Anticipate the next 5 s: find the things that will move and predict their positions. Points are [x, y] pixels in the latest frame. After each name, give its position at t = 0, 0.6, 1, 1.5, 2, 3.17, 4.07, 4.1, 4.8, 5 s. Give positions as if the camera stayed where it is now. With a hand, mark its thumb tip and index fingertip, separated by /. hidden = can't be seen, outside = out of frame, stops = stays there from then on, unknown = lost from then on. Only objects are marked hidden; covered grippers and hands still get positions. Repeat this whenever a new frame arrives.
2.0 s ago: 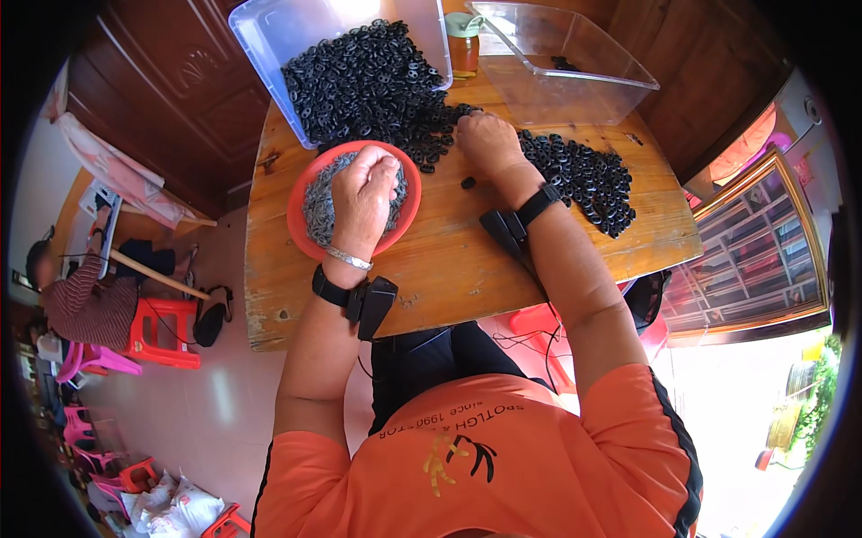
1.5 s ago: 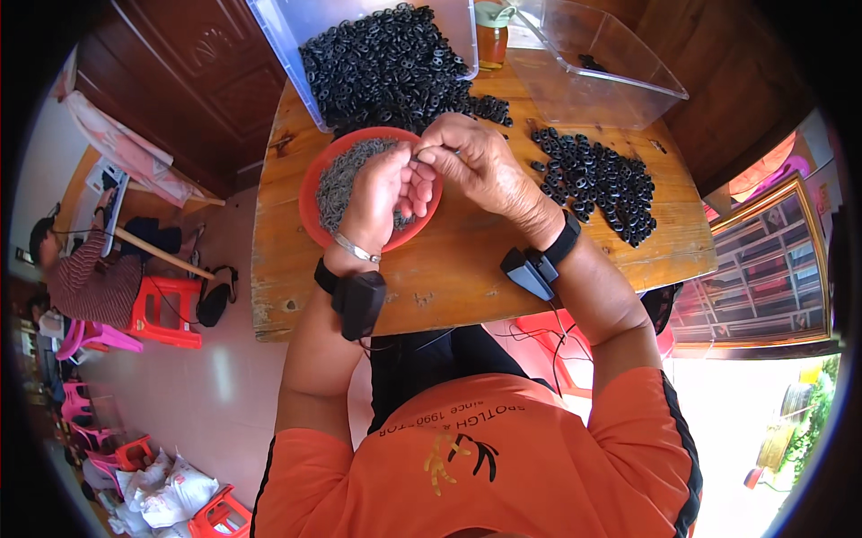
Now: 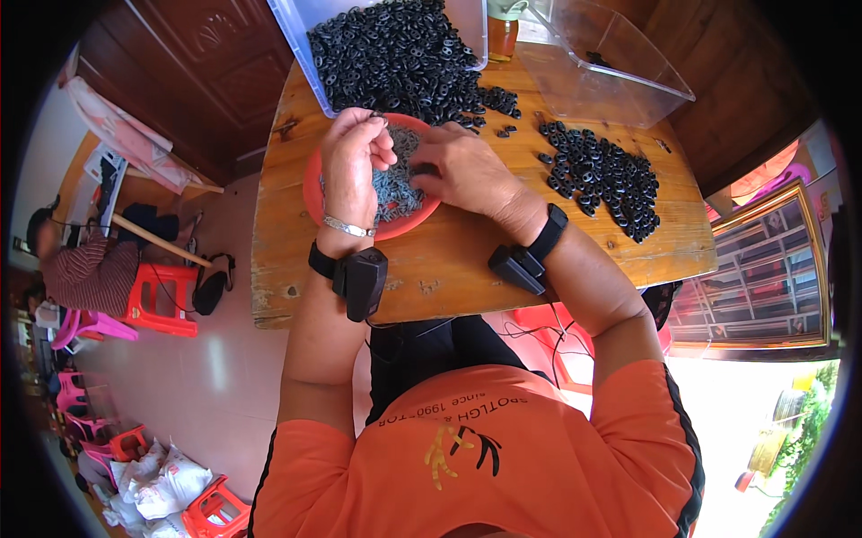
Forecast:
small black plastic insert: [376, 116] [383, 116] [409, 129] [415, 134] [420, 138] hidden [419, 134] stops
tiny metal spring: hidden [402, 159] [429, 126] [432, 134] [430, 134] [431, 135] [430, 135] stops
left hand: [378, 120]/[384, 127] [381, 120]/[389, 126] [410, 131]/[416, 142] unknown
right hand: [421, 178]/[420, 163] [415, 164]/[411, 154] [441, 130]/[435, 129] [441, 131]/[442, 138] [438, 133]/[443, 140] [438, 134]/[444, 140] [460, 124]/[459, 123] [472, 115]/[470, 113] [461, 143]/[456, 134] [459, 138]/[447, 124]

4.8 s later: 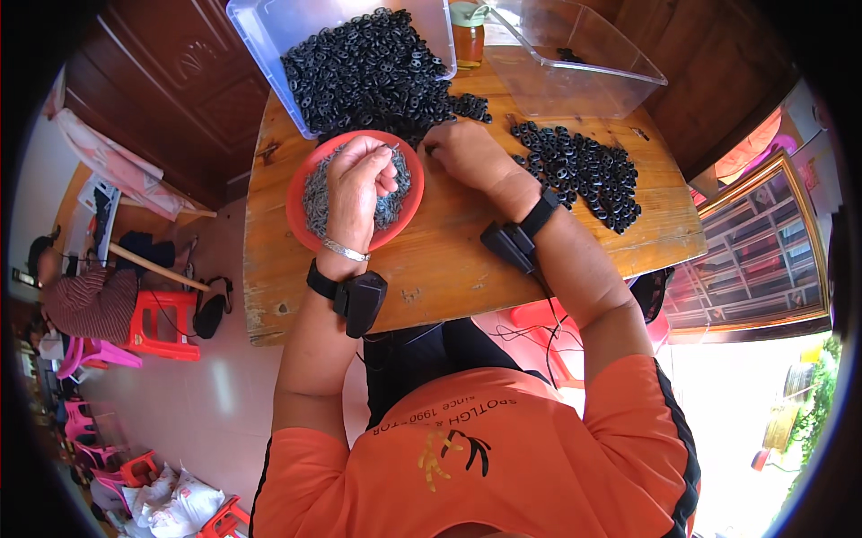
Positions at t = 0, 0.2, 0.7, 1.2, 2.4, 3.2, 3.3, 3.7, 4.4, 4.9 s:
black oval plastic shell: [428, 148] [420, 141] [397, 157] [404, 153] [405, 142] [401, 149] [402, 148] [403, 149] stops
right hand: [435, 154]/[430, 145] [430, 149]/[418, 137] [404, 168]/[398, 153] [408, 160]/[401, 148] [414, 143]/[413, 137] [404, 163]/[402, 146] [405, 162]/[403, 145] [406, 162]/[402, 146] [405, 172]/[404, 151] [399, 173]/[395, 152]

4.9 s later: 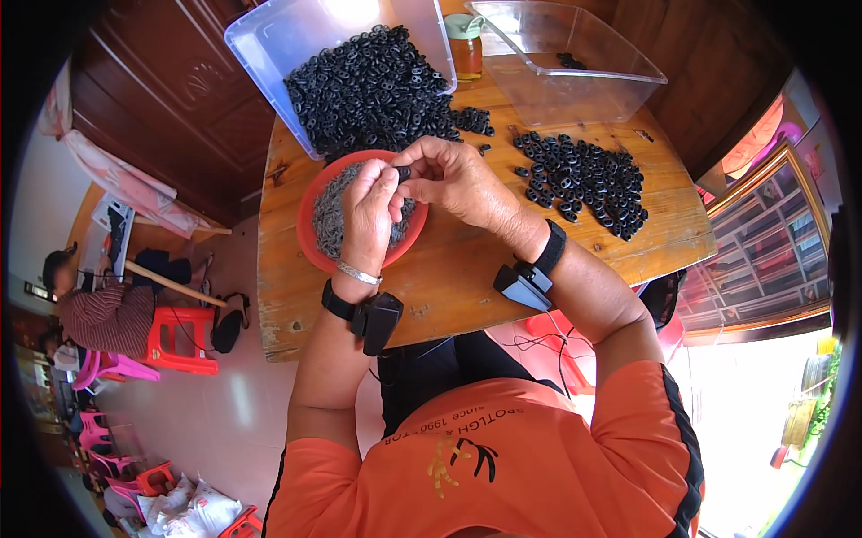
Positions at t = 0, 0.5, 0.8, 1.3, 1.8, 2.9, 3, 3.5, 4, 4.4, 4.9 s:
black oval plastic shell: [403, 174] [410, 176] [403, 174] [405, 174] [404, 174] [545, 23] hidden hidden hidden hidden hidden
small black plastic insert: hidden hidden hidden hidden hidden [489, 147] [489, 147] [483, 146] [450, 139] [412, 180] [394, 167]
left hand: [391, 165]/[402, 178] [397, 165]/[407, 180] [391, 168]/[403, 180] [392, 166]/[405, 182] [388, 165]/[405, 179] [385, 163]/[401, 180] [386, 164]/[401, 180] [396, 168]/[409, 186] [402, 172]/[417, 190] [409, 175]/[427, 192] [400, 170]/[404, 179]
right hand: [403, 192]/[398, 171] [410, 191]/[401, 174] [405, 188]/[397, 167] [408, 187]/[399, 165] [408, 186]/[397, 165] [532, 57]/[538, 41] [552, 54]/[558, 42] [490, 141]/[487, 139] [463, 149]/[464, 141] [427, 180]/[426, 172] [422, 164]/[414, 156]

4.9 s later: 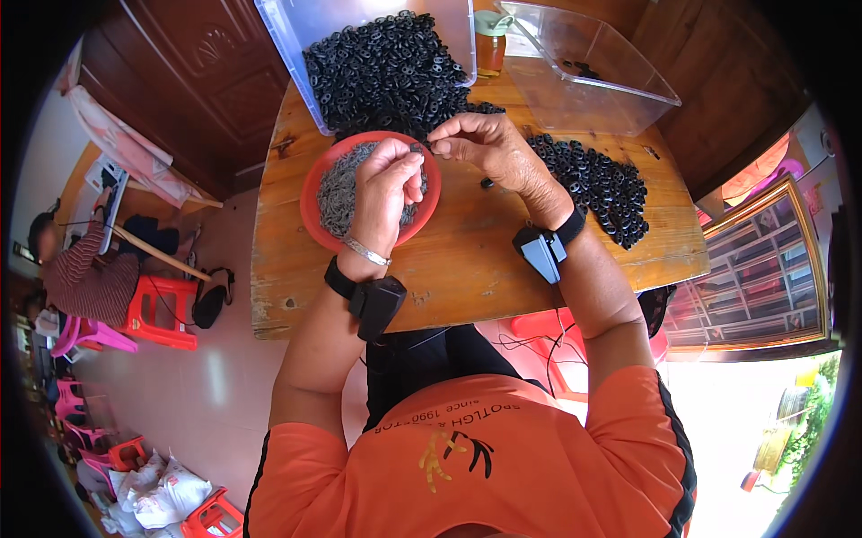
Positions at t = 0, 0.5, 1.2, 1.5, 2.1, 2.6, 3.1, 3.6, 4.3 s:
small black plastic insert: [416, 148] [423, 159] [414, 157] [417, 158] [380, 139] [384, 139] [368, 134] [378, 138] [400, 143]
left hand: [416, 154]/[419, 164] [424, 163]/[423, 176] [415, 161]/[419, 172] [417, 163]/[418, 173] [381, 143]/[386, 151] [385, 143]/[389, 153] [369, 138]/[375, 144] [379, 142]/[385, 149] [398, 147]/[406, 154]
right hand: [439, 150]/[430, 142] [431, 162]/[433, 162] [429, 160]/[423, 152] [427, 156]/[426, 154] [408, 198]/[404, 191] [401, 205]/[398, 193] [399, 182]/[405, 175] [413, 161]/[403, 160] [419, 154]/[423, 154]

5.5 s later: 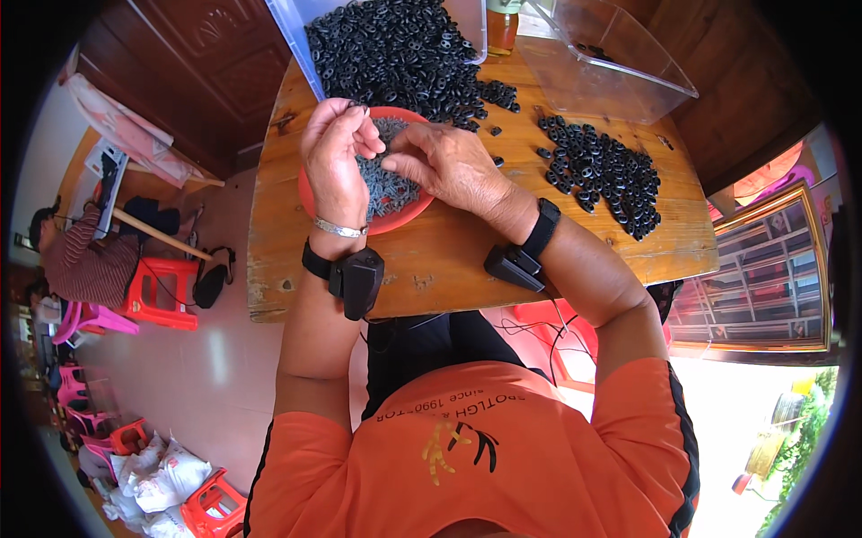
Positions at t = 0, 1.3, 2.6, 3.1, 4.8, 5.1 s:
small black plastic insert: [356, 104] [360, 104] [362, 103] [413, 122] [411, 128] [407, 125]
tiny metal spring: hidden hidden [390, 153] [425, 119] [415, 125] [417, 121]
left hand: [355, 107]/[364, 112] [358, 106]/[366, 113] [361, 105]/[370, 113] [411, 125]/[414, 133] stops
right hand: [399, 163]/[408, 155] [400, 167]/[396, 162] [403, 150]/[390, 148] [433, 108]/[426, 121] [420, 123]/[425, 135] [427, 121]/[423, 124]

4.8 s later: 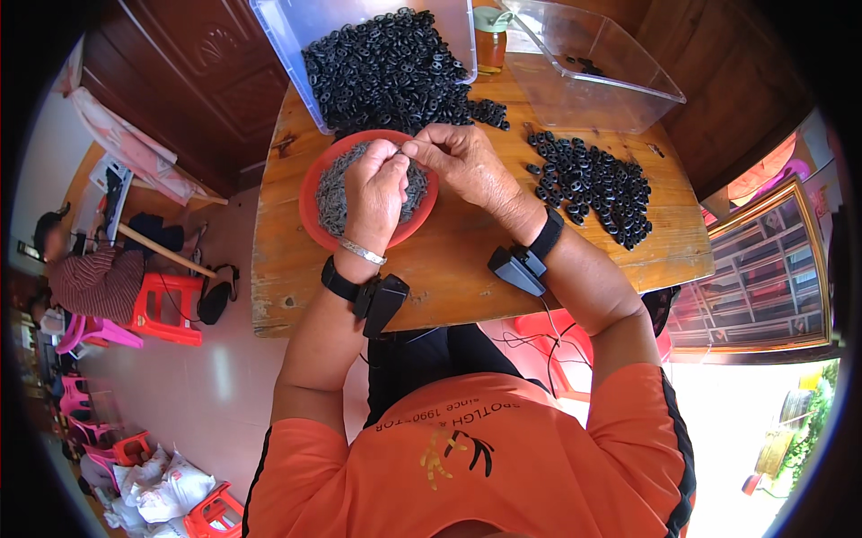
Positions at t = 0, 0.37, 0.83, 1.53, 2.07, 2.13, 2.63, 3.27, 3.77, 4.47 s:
black oval plastic shell: hidden hidden hidden [483, 181] [442, 165] [437, 169] [418, 152] [425, 139] [420, 146] [417, 151]
right hand: [409, 146]/[416, 157] [416, 144]/[413, 146] [420, 156]/[423, 158] [493, 180]/[494, 171] [455, 173]/[447, 162] [449, 177]/[438, 163] [427, 158]/[423, 138] [429, 146]/[422, 126] [432, 145]/[422, 133] [426, 149]/[419, 141]

